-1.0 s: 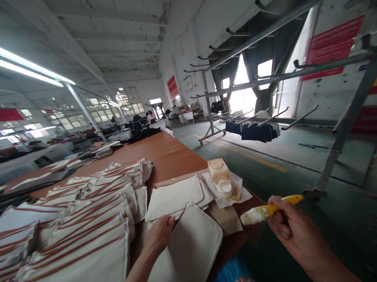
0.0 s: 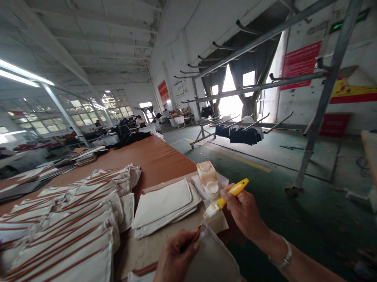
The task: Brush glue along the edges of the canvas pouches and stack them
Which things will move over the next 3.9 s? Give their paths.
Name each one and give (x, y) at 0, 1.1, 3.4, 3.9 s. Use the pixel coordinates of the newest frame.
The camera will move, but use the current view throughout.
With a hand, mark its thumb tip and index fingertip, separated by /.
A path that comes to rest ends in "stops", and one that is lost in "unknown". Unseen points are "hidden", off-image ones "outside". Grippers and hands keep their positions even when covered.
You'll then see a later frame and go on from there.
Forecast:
yellow-handled glue brush: (224, 201) (230, 236) (217, 178) (222, 189)
cream canvas pouch with brown zipper: (203, 262) outside hidden hidden
left hand: (201, 242)/(203, 240) (218, 272)/(221, 273) (178, 182)/(174, 182) (173, 180)/(172, 182)
right hand: (221, 192)/(221, 199) (226, 237)/(234, 245) (214, 179)/(214, 182) (219, 192)/(216, 193)

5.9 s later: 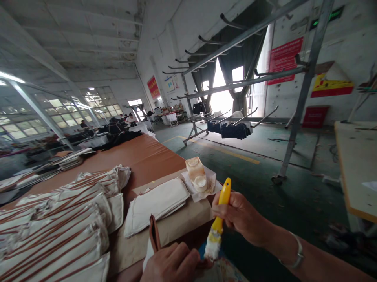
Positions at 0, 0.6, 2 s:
yellow-handled glue brush: (219, 219) (263, 185) (201, 207)
cream canvas pouch with brown zipper: (177, 266) (148, 245) (187, 261)
left hand: (200, 265)/(196, 265) (120, 195)/(134, 223) (191, 242)/(188, 246)
right hand: (214, 204)/(218, 213) (265, 170)/(263, 177) (199, 199)/(200, 206)

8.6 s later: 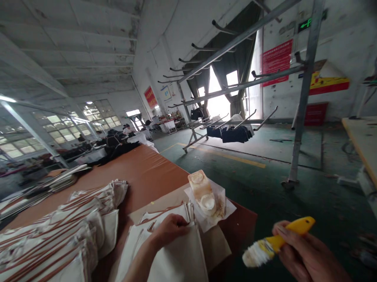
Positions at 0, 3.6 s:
yellow-handled glue brush: (276, 242) (212, 206)
cream canvas pouch with brown zipper: (174, 255) outside
left hand: (189, 230)/(186, 233) outside
right hand: (276, 226)/(274, 234) (211, 208)/(209, 209)

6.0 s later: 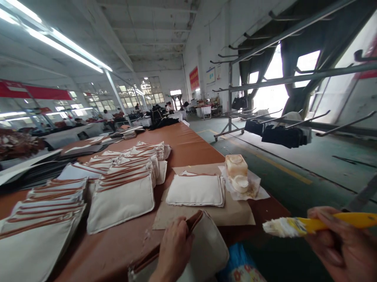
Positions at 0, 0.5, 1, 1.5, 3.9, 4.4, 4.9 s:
yellow-handled glue brush: (312, 225) (276, 210) (238, 208) (249, 208) hidden (282, 202) (282, 215)
cream canvas pouch with brown zipper: (191, 251) (199, 243) (209, 249) (213, 250) (133, 193) stops
cream canvas pouch with brown zipper: (195, 190) (195, 190) (195, 190) (195, 190) (200, 191) (212, 222) (218, 236)
left hand: (187, 236)/(188, 236) (207, 212)/(205, 215) (216, 229)/(216, 230) (220, 237)/(220, 238) (214, 174)/(212, 176) (228, 208)/(229, 214) (240, 228)/(238, 235)
right hand: (314, 213)/(314, 219) (279, 200)/(278, 207) (238, 203)/(237, 208) (245, 204)/(243, 207) unknown

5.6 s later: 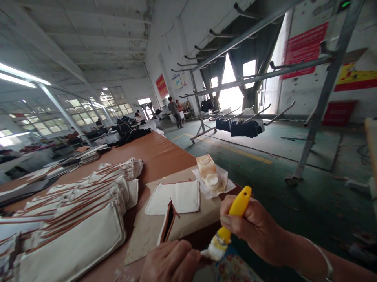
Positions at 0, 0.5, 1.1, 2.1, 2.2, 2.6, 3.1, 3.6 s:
yellow-handled glue brush: (229, 225) (243, 206) (250, 207) (239, 209) (236, 204) (216, 205) (213, 211) (225, 209)
cream canvas pouch with brown zipper: (174, 251) (186, 249) (175, 246) (187, 242) (189, 242) (189, 250) (188, 257) (176, 272)
left hand: (199, 255)/(196, 265) (198, 238)/(192, 237) (150, 219)/(148, 227) (189, 211)/(186, 215) (191, 212)/(190, 216) (201, 228)/(205, 229) (207, 239)/(208, 246) (208, 254)/(209, 264)
right hand: (224, 215)/(232, 228) (242, 189)/(243, 199) (251, 193)/(252, 203) (239, 195)/(242, 205) (236, 192)/(238, 200) (215, 198)/(216, 204) (211, 207)/(214, 215) (220, 203)/(223, 212)

